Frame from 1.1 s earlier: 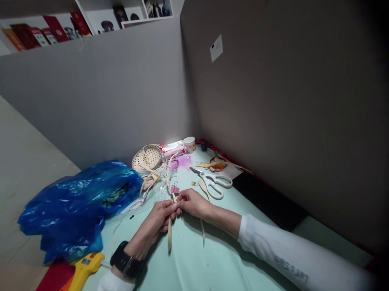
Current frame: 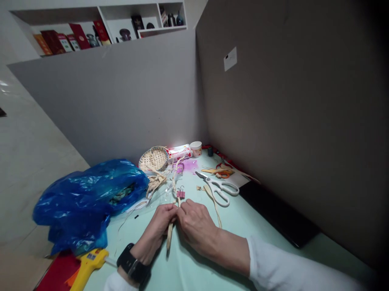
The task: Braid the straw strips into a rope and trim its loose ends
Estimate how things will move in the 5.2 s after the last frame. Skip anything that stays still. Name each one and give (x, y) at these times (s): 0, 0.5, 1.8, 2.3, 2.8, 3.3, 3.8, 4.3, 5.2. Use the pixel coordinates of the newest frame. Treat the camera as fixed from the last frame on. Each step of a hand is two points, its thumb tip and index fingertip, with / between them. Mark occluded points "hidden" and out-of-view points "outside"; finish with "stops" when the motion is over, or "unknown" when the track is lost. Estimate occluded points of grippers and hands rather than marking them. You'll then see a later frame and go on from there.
braided straw strips: (178, 204) (177, 205) (179, 205) (179, 204) (179, 205) (178, 205) (173, 205) (174, 199) (163, 195)
pink binder clip: (181, 194) (181, 194) (181, 194) (181, 194) (181, 194) (181, 194) (181, 194) (178, 192) (185, 183)
left hand: (182, 211)/(176, 216) (183, 210)/(177, 217) (187, 225)/(189, 228) (186, 209)/(181, 217) (183, 214)/(179, 221) (180, 214)/(175, 221) (179, 210)/(177, 217) (175, 211)/(175, 217) (165, 199)/(166, 204)
right hand: (182, 221)/(178, 219) (179, 205)/(180, 209) (184, 213)/(180, 214) (185, 210)/(178, 213) (183, 216)/(184, 218) (177, 228)/(176, 230) (187, 191)/(182, 192) (177, 187)/(178, 191) (182, 180)/(191, 176)

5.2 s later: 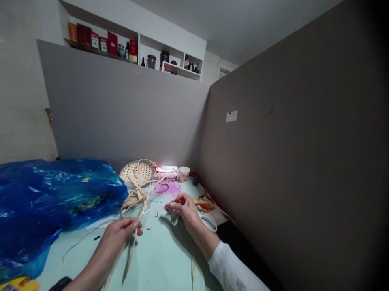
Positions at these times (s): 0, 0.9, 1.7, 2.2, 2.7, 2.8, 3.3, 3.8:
braided straw strips: (141, 215) (137, 205) (139, 202) (140, 200) (126, 273) (126, 272) (126, 268) (127, 269)
pink binder clip: (168, 208) (167, 216) stops
dark green thread spool: (196, 181) hidden (184, 173) (159, 217) (156, 208) (160, 205) (157, 208) (155, 213)
left hand: (142, 221)/(141, 228) (140, 210)/(134, 218) (140, 209)/(133, 218) (145, 206)/(140, 213) (155, 221)/(153, 226) (155, 221)/(152, 224) (150, 218)/(147, 220) (150, 215)/(142, 217)

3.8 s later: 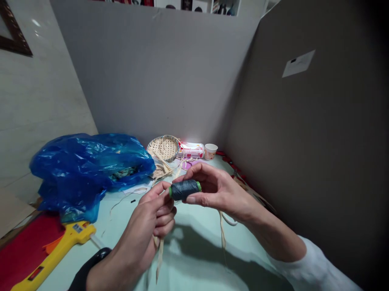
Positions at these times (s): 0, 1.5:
braided straw strips: (159, 241) (190, 198)
dark green thread spool: (185, 190) (220, 180)
left hand: (179, 191)/(171, 192) (184, 200)/(187, 215)
right hand: (186, 202)/(188, 181) (204, 181)/(200, 187)

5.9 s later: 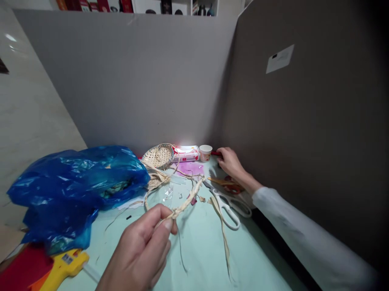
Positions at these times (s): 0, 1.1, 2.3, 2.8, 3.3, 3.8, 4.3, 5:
braided straw strips: hidden (184, 221) (170, 208) (174, 204) (180, 216) (194, 221) (180, 208) (173, 205)
right hand: (215, 157)/(214, 154) (182, 203)/(181, 217) (180, 208)/(177, 208) (171, 218)/(170, 224) (185, 210)/(177, 220) (180, 210)/(185, 212) (193, 198)/(191, 201) (180, 220)/(174, 227)

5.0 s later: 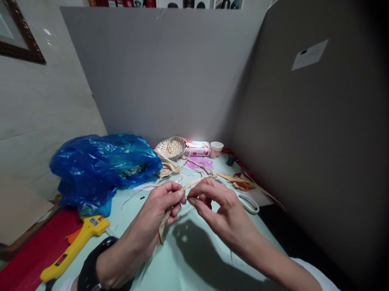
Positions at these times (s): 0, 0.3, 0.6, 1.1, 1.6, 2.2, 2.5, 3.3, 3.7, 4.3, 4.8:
braided straw strips: (187, 187) (189, 189) (192, 191) (201, 187) (200, 190) (200, 191) (200, 194) (200, 196) (198, 197) (191, 196) (192, 196)
left hand: (188, 191)/(184, 196) (190, 193)/(186, 194) (193, 192)/(187, 181) (201, 201)/(200, 191) (193, 204)/(203, 204) (184, 197)/(196, 203) (185, 198)/(196, 201) (191, 207)/(208, 206) (188, 195)/(194, 200) (188, 189)/(186, 194) (189, 192)/(189, 197)
right hand: (193, 200)/(187, 204) (198, 197)/(194, 202) (200, 190)/(200, 196) (207, 186)/(207, 191) (205, 189)/(204, 195) (206, 189)/(205, 192) (206, 192)/(203, 194) (205, 194)/(204, 196) (204, 195)/(203, 198) (200, 194)/(199, 200) (200, 195)/(201, 203)

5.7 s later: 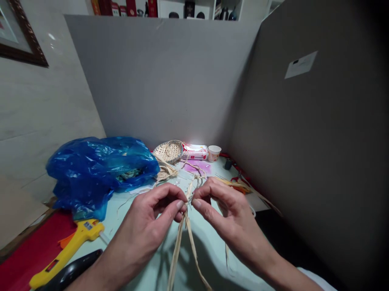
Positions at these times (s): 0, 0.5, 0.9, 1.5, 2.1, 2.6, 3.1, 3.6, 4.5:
braided straw strips: (188, 196) (192, 196) (193, 195) (188, 205) (193, 219) (194, 216) (194, 219) (194, 210) (192, 217)
left hand: (184, 199)/(189, 206) (185, 210)/(190, 212) (185, 207)/(192, 217) (180, 197)/(186, 208) (182, 198)/(183, 210) (187, 203)/(188, 217) (189, 205)/(188, 217) (188, 203)/(187, 216) (184, 202)/(186, 212)
right hand: (195, 199)/(198, 209) (195, 210)/(190, 214) (196, 216)/(187, 214) (191, 201)/(187, 204) (192, 209)/(187, 209) (196, 201)/(199, 207) (197, 205)/(193, 207) (202, 199)/(202, 205) (198, 208)/(192, 210)

